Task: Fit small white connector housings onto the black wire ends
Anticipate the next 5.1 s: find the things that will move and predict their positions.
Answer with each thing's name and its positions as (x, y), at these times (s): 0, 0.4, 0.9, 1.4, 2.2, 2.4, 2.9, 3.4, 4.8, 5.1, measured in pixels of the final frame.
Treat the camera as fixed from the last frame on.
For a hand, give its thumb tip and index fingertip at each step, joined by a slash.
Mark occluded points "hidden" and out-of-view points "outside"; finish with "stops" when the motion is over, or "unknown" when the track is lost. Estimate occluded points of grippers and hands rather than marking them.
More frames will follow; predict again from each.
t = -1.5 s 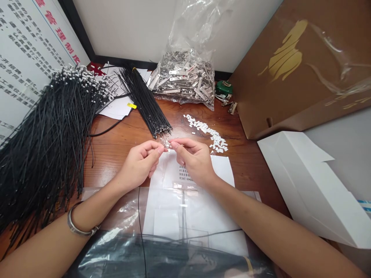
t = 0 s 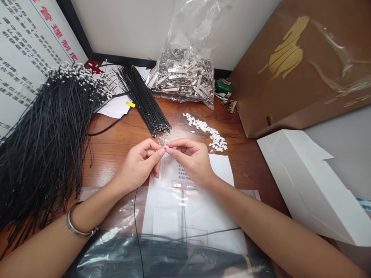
thin black wire: (134, 210) (135, 210) (135, 211) (137, 211) (146, 210) (146, 210) (147, 211) (146, 210) (130, 197) hidden
small white connector housing: (166, 148) (166, 148) (166, 148) (166, 148) (166, 150) (165, 150) (166, 150) (166, 150) (154, 102) hidden
left hand: (167, 150)/(162, 156) (167, 149)/(161, 157) (166, 150)/(162, 157) (167, 151)/(165, 153) (167, 150)/(163, 152) (166, 149)/(162, 152) (166, 149)/(162, 152) (166, 151)/(163, 153) (142, 130)/(146, 125) (71, 79)/(74, 69)
right hand: (166, 150)/(166, 148) (168, 148)/(166, 149) (167, 150)/(166, 150) (167, 148)/(166, 149) (167, 149)/(166, 149) (167, 150)/(166, 151) (167, 149)/(168, 150) (166, 151)/(167, 153) (200, 128)/(195, 126) (195, 132)/(191, 133)

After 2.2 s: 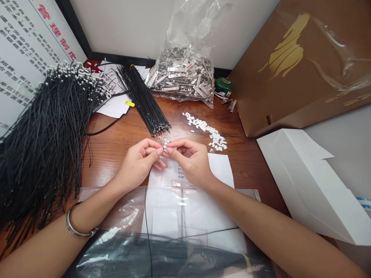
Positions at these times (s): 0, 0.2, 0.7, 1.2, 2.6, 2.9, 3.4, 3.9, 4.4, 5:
thin black wire: (145, 210) (146, 210) (146, 210) (145, 210) (129, 197) hidden hidden hidden hidden hidden
small white connector housing: (165, 149) (165, 149) (165, 149) (165, 150) (153, 101) hidden hidden hidden hidden hidden
small white connector housing: hidden hidden hidden hidden hidden hidden (166, 142) (165, 134) (155, 139) (154, 142)
left hand: (166, 149)/(162, 151) (166, 149)/(162, 151) (165, 148)/(161, 151) (165, 150)/(162, 153) (141, 129)/(145, 125) (69, 78)/(72, 68) (149, 124)/(142, 131) (152, 128)/(148, 134) (152, 138)/(149, 147) (159, 138)/(153, 141)
right hand: (166, 148)/(166, 149) (166, 149)/(166, 150) (166, 149)/(167, 150) (166, 150)/(166, 152) (199, 127)/(195, 125) (195, 131)/(191, 132) (166, 142)/(165, 141) (166, 136)/(164, 135) (160, 142)/(154, 140) (155, 143)/(154, 141)

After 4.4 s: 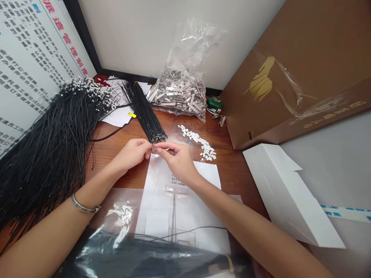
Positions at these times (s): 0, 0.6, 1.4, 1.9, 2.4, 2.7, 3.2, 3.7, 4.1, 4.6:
thin black wire: (143, 124) (141, 125) (135, 130) (112, 147) (110, 205) (116, 213) (133, 215) (134, 213) (133, 209) (128, 207)
left hand: (151, 146)/(147, 154) (156, 147)/(152, 149) (152, 149)/(152, 155) (137, 148)/(159, 155) (160, 167)/(162, 158) (160, 183)/(166, 151) (167, 192)/(156, 187) (165, 166)/(160, 175) (163, 159)/(155, 173) (161, 159)/(148, 177)
right hand: (157, 150)/(152, 148) (153, 150)/(152, 149) (156, 147)/(156, 149) (159, 146)/(159, 147) (160, 145)/(159, 146) (162, 143)/(162, 144) (168, 138)/(169, 139) (160, 146)/(160, 143) (158, 147)/(156, 144) (163, 145)/(160, 143)

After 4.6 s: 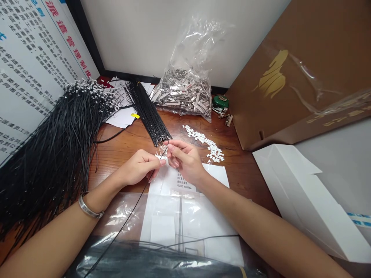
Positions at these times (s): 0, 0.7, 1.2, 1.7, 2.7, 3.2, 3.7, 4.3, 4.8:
thin black wire: (132, 212) (118, 207) (123, 207) (123, 209) (120, 204) (114, 207) stops
left hand: (166, 161)/(153, 180) (166, 155)/(164, 165) (169, 157)/(166, 163) (169, 157)/(167, 163) (166, 150)/(164, 151) (164, 149)/(161, 153) stops
right hand: (168, 146)/(165, 144) (168, 146)/(164, 147) (167, 146)/(166, 145) (167, 145)/(167, 146) (168, 144)/(166, 144) (163, 147)/(165, 146) (162, 149)/(162, 148) (164, 150)/(162, 151) (164, 151)/(160, 152)

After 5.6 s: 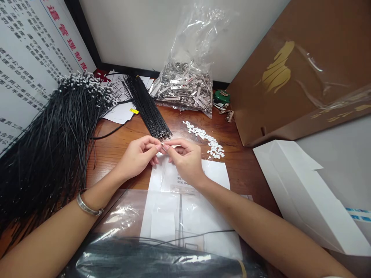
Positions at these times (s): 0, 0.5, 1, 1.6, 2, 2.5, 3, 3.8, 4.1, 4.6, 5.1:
thin black wire: (113, 205) (112, 205) (112, 207) (113, 206) (112, 207) (113, 206) (119, 197) (119, 195) (120, 193) (122, 190) hidden
small white connector housing: (163, 144) (164, 144) (163, 146) (163, 146) (162, 147) (163, 145) (178, 131) (177, 125) (178, 124) (170, 112) hidden
small white connector housing: hidden hidden hidden hidden hidden hidden hidden hidden hidden (173, 136) (155, 153)
left hand: (166, 146)/(162, 148) (166, 146)/(161, 148) (166, 147)/(161, 149) (165, 149)/(160, 150) (165, 149)/(160, 150) (165, 147)/(162, 149) (167, 148)/(165, 150) (164, 145)/(165, 143) (163, 144)/(166, 140) (162, 139)/(157, 140) (94, 98)/(92, 89)
right hand: (164, 146)/(163, 147) (164, 146)/(164, 146) (163, 147)/(164, 147) (162, 149)/(163, 149) (162, 149)/(163, 149) (164, 146)/(165, 146) (186, 130)/(182, 132) (190, 135)/(187, 136) (188, 135)/(189, 133) (175, 136)/(174, 139) (156, 154)/(156, 155)

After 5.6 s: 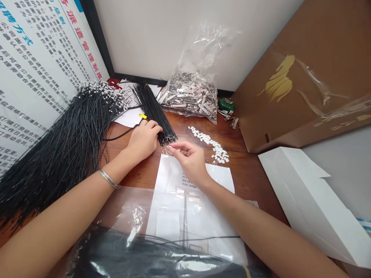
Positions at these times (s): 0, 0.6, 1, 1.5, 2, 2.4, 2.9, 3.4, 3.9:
thin black wire: hidden hidden (156, 124) (156, 124) (154, 125) (154, 126) (152, 128) (136, 134) (135, 128)
left hand: (157, 135)/(161, 133) (162, 139)/(163, 139) (166, 146)/(163, 146) (168, 149)/(169, 150) (168, 145)/(163, 144) (169, 146)/(160, 145) (158, 140)/(161, 142) (138, 126)/(156, 151) (159, 144)/(165, 134)

